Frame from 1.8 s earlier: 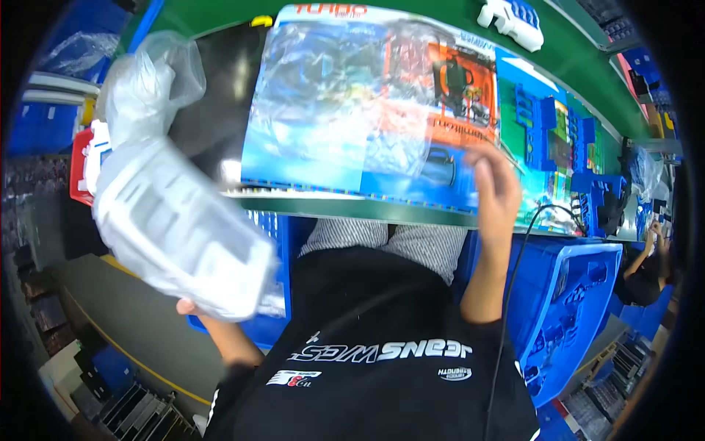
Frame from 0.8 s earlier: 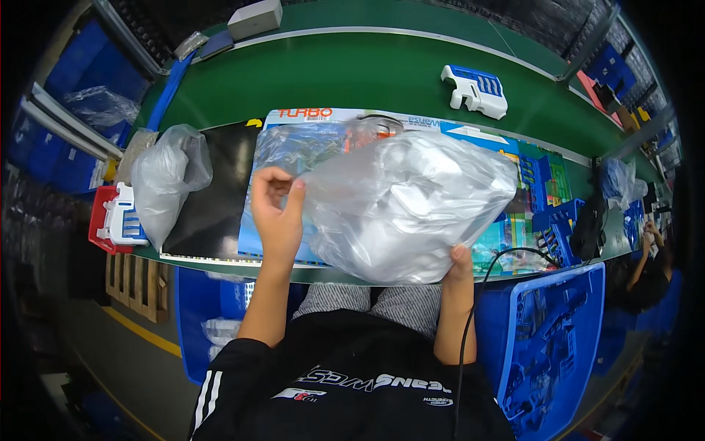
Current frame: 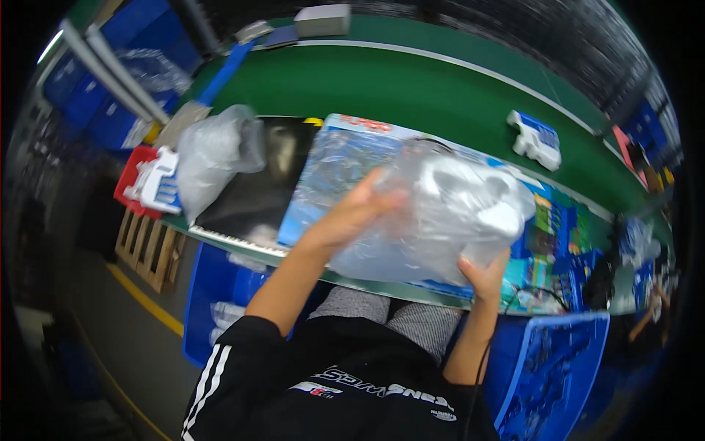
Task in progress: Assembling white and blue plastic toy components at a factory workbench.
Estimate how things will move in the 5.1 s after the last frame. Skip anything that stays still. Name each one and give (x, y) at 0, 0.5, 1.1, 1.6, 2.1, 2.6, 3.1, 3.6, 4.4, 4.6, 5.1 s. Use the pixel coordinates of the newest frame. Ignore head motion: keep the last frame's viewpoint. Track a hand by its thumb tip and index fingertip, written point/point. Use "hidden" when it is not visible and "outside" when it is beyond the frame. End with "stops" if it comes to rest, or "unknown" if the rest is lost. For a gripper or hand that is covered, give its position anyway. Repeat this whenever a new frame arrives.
clear plastic bag: (432, 215) (460, 194) (384, 211) (377, 195) (370, 217) (374, 206) (409, 201) (415, 194) (412, 211) stops
white plastic toy shell: (474, 198) (486, 198) (430, 223) (310, 200) (254, 196) (292, 220) (401, 186) (374, 185) (394, 225) (442, 234) (464, 163)
white plastic toy shell: (457, 220) (472, 219) (382, 222) (283, 210) (218, 210) (251, 235) (370, 192) (339, 195) (348, 223) (395, 220) (358, 161)
left hand: (402, 187)/(411, 185) (379, 217)/(402, 225) (380, 261)/(367, 215) (271, 234)/(276, 210) (206, 235)/(221, 212) (226, 260)/(261, 226) (352, 203)/(364, 190) (323, 205)/(343, 191) (328, 230)/(355, 206) (376, 231)/(370, 185) (336, 214)/(362, 131)
right hand: (455, 262)/(494, 222) (494, 253)/(507, 222) (456, 223)/(444, 210) (462, 181)/(458, 184) (358, 242)/(350, 208) (418, 167)/(412, 154) (426, 159)/(426, 149) (409, 232)/(416, 212) (435, 202)/(417, 190) (463, 210)/(448, 193) (447, 212)/(461, 178)

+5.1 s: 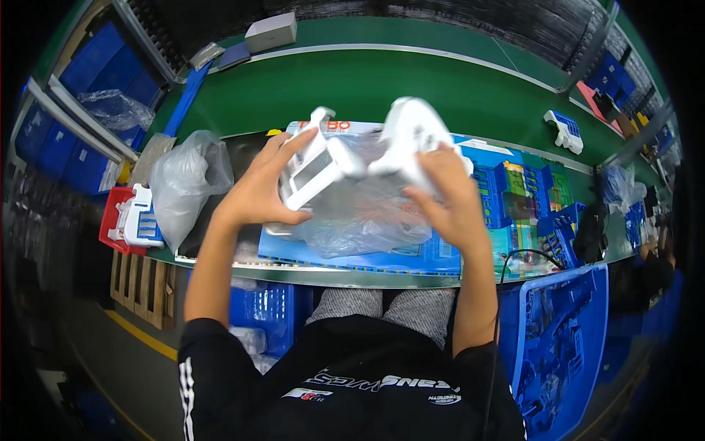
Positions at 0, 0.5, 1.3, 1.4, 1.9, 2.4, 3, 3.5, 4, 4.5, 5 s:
white plastic toy shell: (419, 143) (382, 188) (408, 188) (408, 188) (408, 188) (408, 188) (402, 185) (404, 186) (406, 191) (408, 187) (404, 182)
white plastic toy shell: (316, 163) (300, 189) (285, 193) stops
blue slotted plastic panel: (489, 198) (489, 198) (489, 198) (489, 198) (490, 192) (485, 171) (389, 197) (395, 198) (404, 199) (412, 194) (411, 194)
left hand: (305, 218)/(313, 133) (289, 219)/(312, 178) (381, 229)/(384, 193) (380, 229)/(373, 183) (377, 225)/(362, 184) (373, 213)/(363, 187) (364, 204)/(362, 184) (380, 217)/(365, 190) (367, 208)/(359, 190) (368, 214)/(358, 192) (387, 194)/(383, 173)
right hand: (410, 194)/(417, 158) (402, 212)/(409, 189) (471, 217)/(483, 209) (473, 195)/(485, 187) (506, 171)/(512, 165) (479, 182)/(492, 156) (390, 225)/(369, 193) (388, 225)/(377, 188) (425, 237)/(444, 195) (427, 228)/(454, 180) (390, 213)/(393, 174)

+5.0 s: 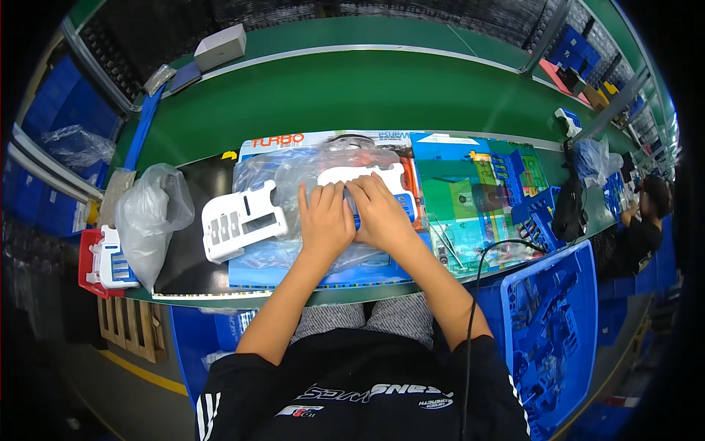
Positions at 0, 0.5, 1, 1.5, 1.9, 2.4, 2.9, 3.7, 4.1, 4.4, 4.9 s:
white plastic toy shell: (363, 190) (370, 189) (366, 229) (361, 225) (362, 228) (334, 172) (360, 198) (342, 180) (345, 180) (340, 181) (336, 182)
blue slotted plastic panel: (369, 206) (355, 206) (342, 230) (339, 229) (341, 228) (343, 208) (371, 221) (357, 212) stops
metal tweezers: (449, 248) (449, 248) (449, 248) (449, 248) (449, 248) (449, 248) (449, 248) (420, 152) (370, 156) (376, 155) (381, 165)
left hand: (347, 205)/(341, 184) (349, 190)/(327, 151) (354, 212)/(361, 177) (356, 213)/(361, 199) (351, 216)/(358, 203) (326, 204)/(283, 173) (374, 222)/(378, 195) (368, 196)/(369, 167) (371, 195)/(368, 169) (370, 199)/(365, 176) (372, 198)/(364, 185)
right hand: (354, 224)/(351, 184) (345, 223)/(356, 168) (360, 225)/(369, 185) (356, 222)/(367, 168) (364, 228)/(333, 165) (428, 219)/(402, 171) (400, 188)/(398, 176) (433, 145)/(413, 150) (408, 112)/(384, 127) (414, 111)/(393, 141) (409, 137)/(388, 159)

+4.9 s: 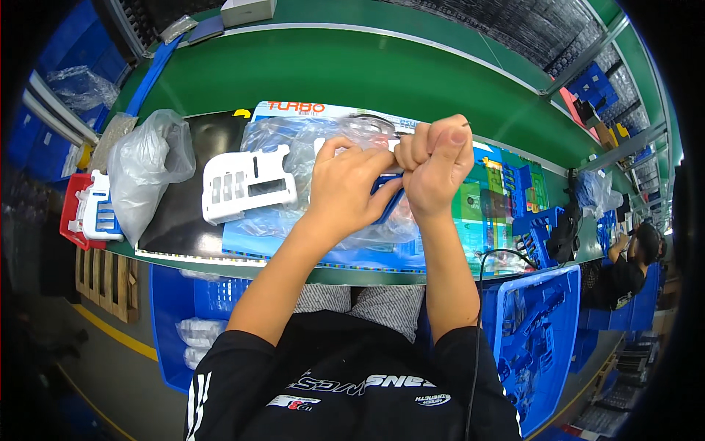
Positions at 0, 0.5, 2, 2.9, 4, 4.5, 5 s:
white plastic toy shell: (363, 158) (391, 171) (398, 178) (349, 81) (443, 95) stops
blue slotted plastic panel: (383, 193) (403, 209) (402, 216) (350, 66) (448, 83) stops
blue slotted plastic panel: (536, 224) (536, 224) (536, 224) (536, 224) (529, 201) (428, 257) (454, 249)
metal tweezers: (435, 149) (484, 171) hidden (458, 228) stops
left hand: (397, 182)/(393, 166) (401, 185)/(398, 164) (389, 201)/(398, 180) (306, 60)/(301, 59) (536, 178)/(528, 182) (396, 271)/(393, 277) (236, 219)/(228, 196)
right hand: (463, 129)/(432, 145) (516, 164)/(486, 152) (386, 208)/(405, 172) (422, 212)/(427, 202) (428, 224)/(433, 219) (396, 290)/(431, 204) (468, 280)/(460, 212)

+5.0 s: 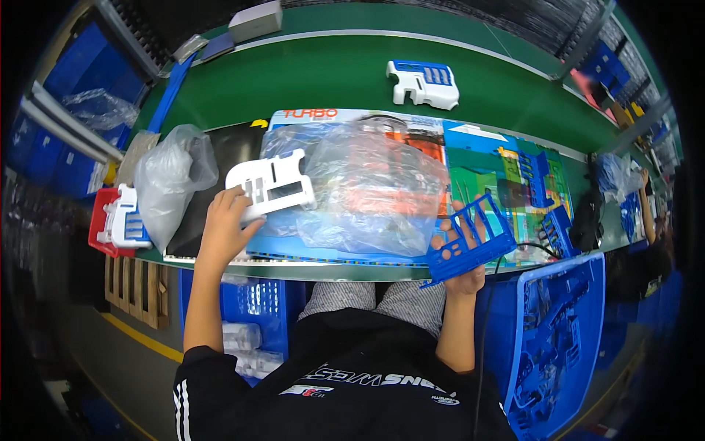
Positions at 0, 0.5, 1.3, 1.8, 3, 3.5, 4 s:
white plastic toy shell: (269, 185) (383, 170) (384, 175) (381, 174) (393, 182) (401, 176) (393, 170)
blue slotted plastic panel: (470, 240) (484, 241) (393, 193) (383, 194) (378, 191) (385, 188) (368, 178)
left hand: (260, 223)/(250, 202) (351, 214)/(342, 193) (346, 194)/(344, 177) (346, 194)/(346, 179) (335, 191)/(328, 169) (361, 176)/(360, 163) (364, 168)/(341, 128)
right hand: (483, 269)/(474, 203) (493, 265)/(487, 203) (384, 218)/(364, 176) (373, 217)/(353, 177) (408, 225)/(423, 183) (360, 211)/(365, 169) (343, 203)/(352, 157)

